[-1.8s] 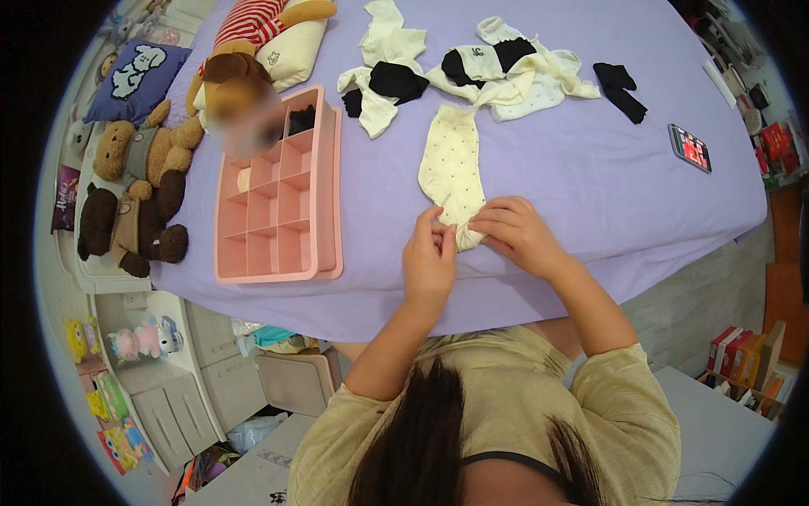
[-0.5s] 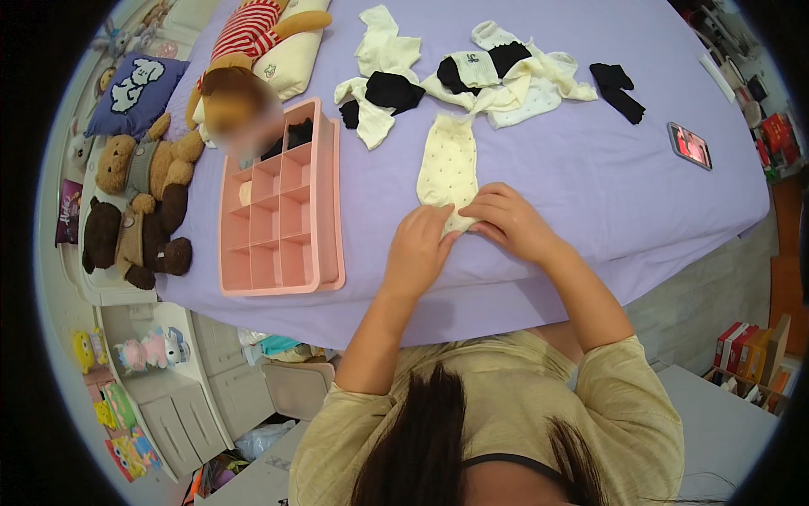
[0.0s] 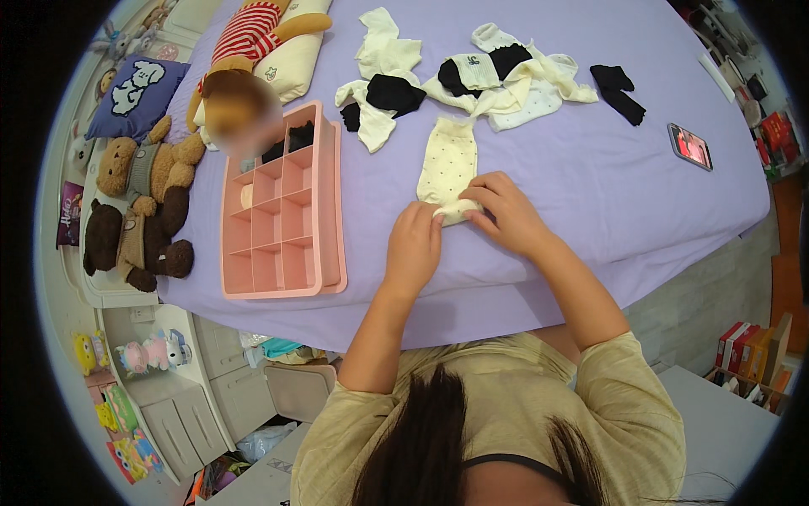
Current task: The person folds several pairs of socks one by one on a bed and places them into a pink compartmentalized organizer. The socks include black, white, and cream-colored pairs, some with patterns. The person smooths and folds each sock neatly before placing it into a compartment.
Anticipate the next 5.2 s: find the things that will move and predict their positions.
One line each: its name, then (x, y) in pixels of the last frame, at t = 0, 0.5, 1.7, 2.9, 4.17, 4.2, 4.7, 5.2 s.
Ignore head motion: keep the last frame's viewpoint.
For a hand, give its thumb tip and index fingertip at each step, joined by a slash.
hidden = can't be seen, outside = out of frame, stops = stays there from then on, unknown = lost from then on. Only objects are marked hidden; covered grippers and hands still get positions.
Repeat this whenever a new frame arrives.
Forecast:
cream dotted pair of socks: (449, 176) (449, 173) (464, 196) (479, 208) (485, 193) (485, 193) (473, 160) (421, 124)
left hand: (438, 217)/(437, 209) (440, 217)/(431, 193) (447, 239)/(455, 211) (464, 229)/(470, 210) (476, 195)/(473, 172) (476, 193)/(474, 170) (472, 178)/(464, 149) (408, 128)/(418, 109)
right hand: (468, 216)/(464, 196) (468, 215)/(459, 193) (474, 232)/(473, 211) (484, 232)/(487, 200) (494, 195)/(499, 173) (494, 194)/(499, 172) (491, 148)/(487, 136) (431, 146)/(434, 116)

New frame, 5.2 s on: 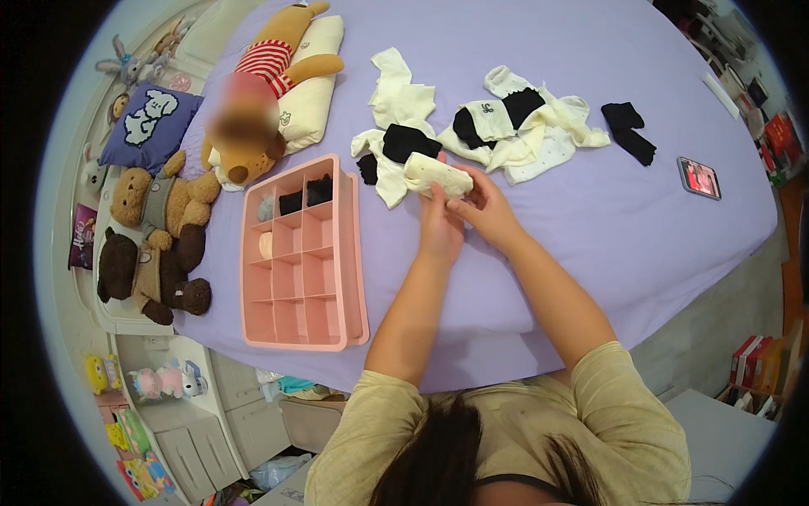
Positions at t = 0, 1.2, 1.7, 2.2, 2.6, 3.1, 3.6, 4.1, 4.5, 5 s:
cream dotted pair of socks: (437, 177) (477, 195) (451, 192) (327, 241) (285, 224) (293, 232) (296, 237) (289, 237) stops
left hand: (426, 182)/(434, 160) (462, 199)/(458, 190) (437, 187)/(435, 183) (313, 244)/(311, 235) (281, 220)/(279, 218) (287, 226)/(282, 220) (292, 231)/(289, 227) (246, 221)/(244, 216) (347, 295)/(349, 285) (475, 203)/(477, 213)
right hand: (448, 200)/(450, 168) (499, 185)/(487, 179) (471, 200)/(469, 181) (356, 246)/(348, 217) (302, 223)/(301, 208) (313, 230)/(311, 220) (313, 233)/(316, 225) (307, 208)/(298, 196) (451, 251)/(436, 243) (531, 226)/(526, 217)

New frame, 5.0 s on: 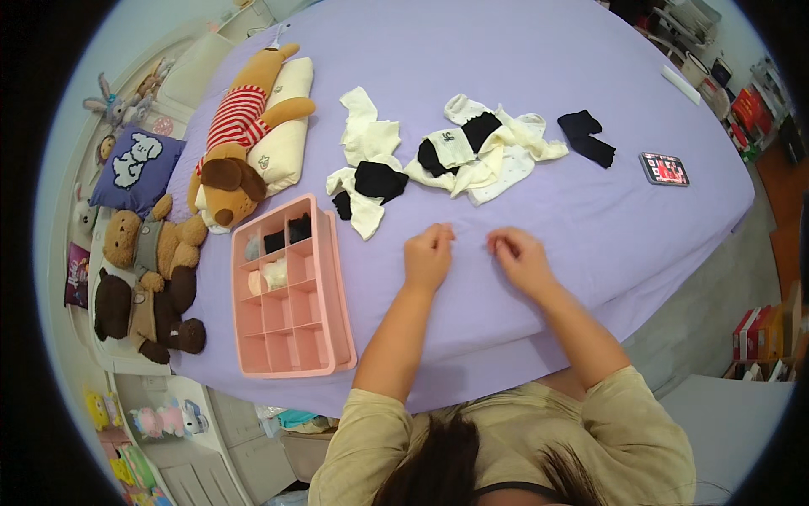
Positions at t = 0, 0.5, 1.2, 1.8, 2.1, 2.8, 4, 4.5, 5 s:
white dotted sock: (506, 175) (497, 182) (468, 223) (460, 236) (457, 255) (466, 272) (467, 272) (461, 273) (470, 265)
left hand: (445, 227)/(448, 237) (437, 214)/(453, 231) (439, 235)/(441, 216) (409, 251)/(407, 234) (397, 258)/(393, 246) (410, 282)/(406, 260) (405, 287)/(396, 264) (446, 286)/(431, 257) (409, 284)/(384, 257)
right hand: (501, 243)/(495, 235) (508, 190)/(506, 182) (467, 256)/(459, 252) (513, 210)/(503, 194) (525, 226)/(523, 207) (533, 237)/(531, 226) (531, 235)/(534, 218) (469, 296)/(474, 252) (523, 239)/(530, 212)

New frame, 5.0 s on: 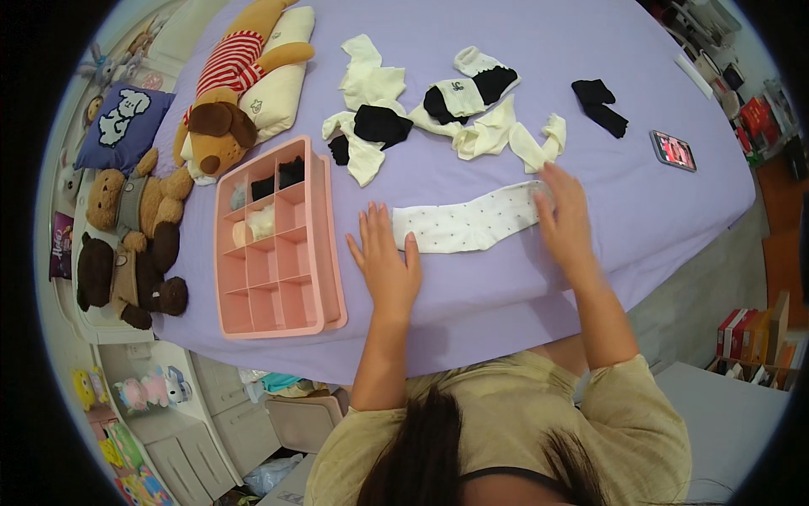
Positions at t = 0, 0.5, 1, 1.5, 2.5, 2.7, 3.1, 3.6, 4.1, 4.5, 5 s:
white dotted sock: (475, 61) (475, 61) (484, 58) (514, 49) (467, 255) (465, 261) (508, 261) (482, 256) (479, 260) (466, 262) (457, 262)
left hand: (407, 236)/(382, 206) (405, 245)/(387, 215) (400, 251)/(390, 225) (403, 237)/(393, 214) (428, 236)/(409, 208) (425, 239)/(398, 210) (477, 305)/(457, 242) (404, 258)/(399, 242) (396, 251)/(379, 234) (384, 261)/(360, 237) (521, 227)/(521, 215)
right hand: (533, 196)/(541, 170) (524, 83)/(526, 75) (516, 78)/(513, 80) (505, 75)/(511, 71) (500, 238)/(475, 226) (484, 269)/(473, 240) (507, 280)/(501, 214) (543, 221)/(543, 203) (548, 232)/(547, 206) (542, 224)/(541, 222) (538, 228)/(540, 221)

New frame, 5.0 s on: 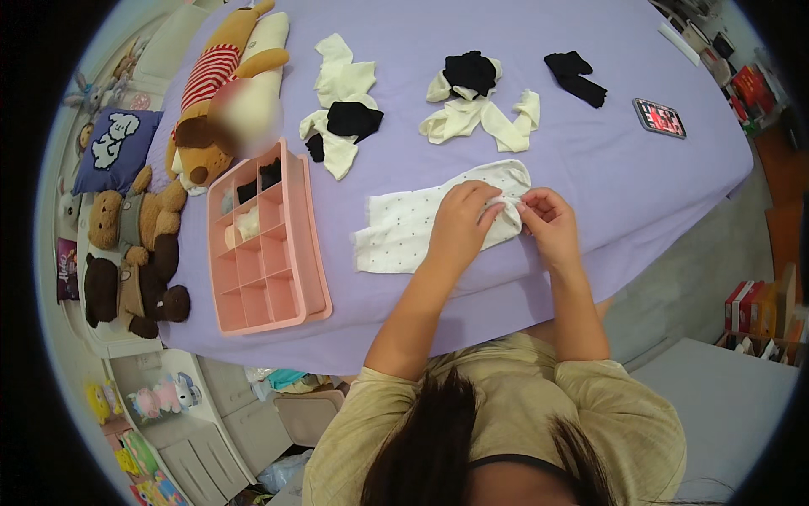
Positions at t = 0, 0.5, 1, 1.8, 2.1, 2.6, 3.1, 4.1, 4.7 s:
white dotted sock: (434, 202) (434, 202) (434, 202) (434, 202) (434, 202) (434, 202) (434, 202) (450, 204) (449, 207)
white dotted sock: (427, 245) (426, 246) (428, 244) (428, 245) (428, 243) (454, 237) (453, 208) stops
left hand: (498, 207)/(497, 195) (493, 212)/(491, 201) (495, 213)/(494, 194) (494, 204)/(492, 198) (492, 202)/(487, 197) (428, 238)/(414, 224) (385, 206)/(372, 190) (451, 231)/(437, 193) (384, 218)/(355, 188)
right hand: (517, 207)/(519, 200) (515, 218)/(516, 210) (526, 203)/(531, 194) (518, 213)/(518, 193) (525, 212)/(524, 195) (533, 200)/(533, 186) (527, 169)/(528, 161) (477, 211)/(476, 176) (515, 181)/(520, 155)

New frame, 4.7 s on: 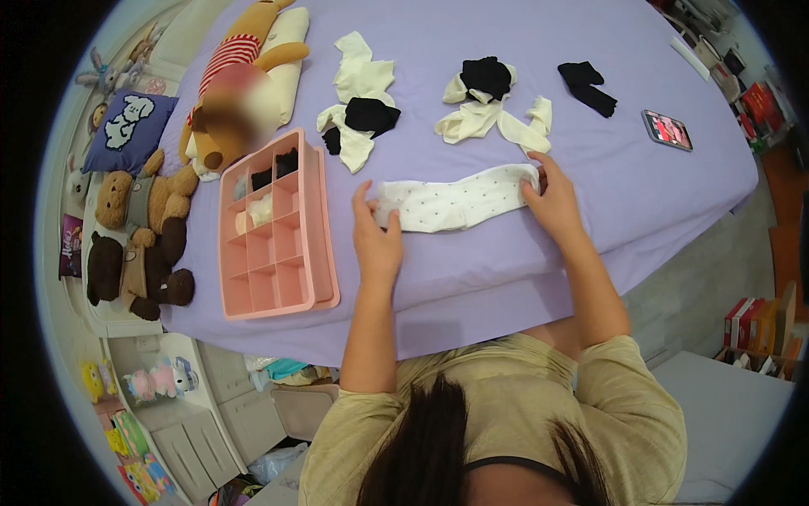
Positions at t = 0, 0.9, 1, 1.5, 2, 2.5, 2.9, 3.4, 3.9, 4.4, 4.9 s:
white dotted sock: (460, 204) (439, 209) (437, 208) (437, 224) (432, 220) (427, 217) (424, 213) (425, 209) (424, 203) (428, 192) (426, 186)
white dotted sock: (460, 205) (437, 208) (436, 207) (439, 221) (437, 215) (436, 211) (435, 206) (435, 204) (433, 198) (433, 190) (427, 188)
left hand: (395, 213)/(368, 182) (465, 230)/(458, 194) (470, 254)/(463, 217) (465, 296)/(465, 279) (447, 278)/(436, 261) (450, 281)/(449, 264) (437, 259)/(435, 248) (445, 267)/(442, 251) (427, 242)/(426, 228) (440, 239)/(431, 214) (418, 227)/(413, 212)
right hand: (523, 184)/(530, 159) (485, 241)/(483, 211) (477, 254)/(471, 220) (490, 291)/(479, 274) (467, 271)/(461, 258) (465, 260)/(454, 243) (461, 267)/(448, 244) (454, 245)/(451, 235) (461, 250)/(447, 223) (449, 230)/(438, 211) (441, 219)/(434, 196)

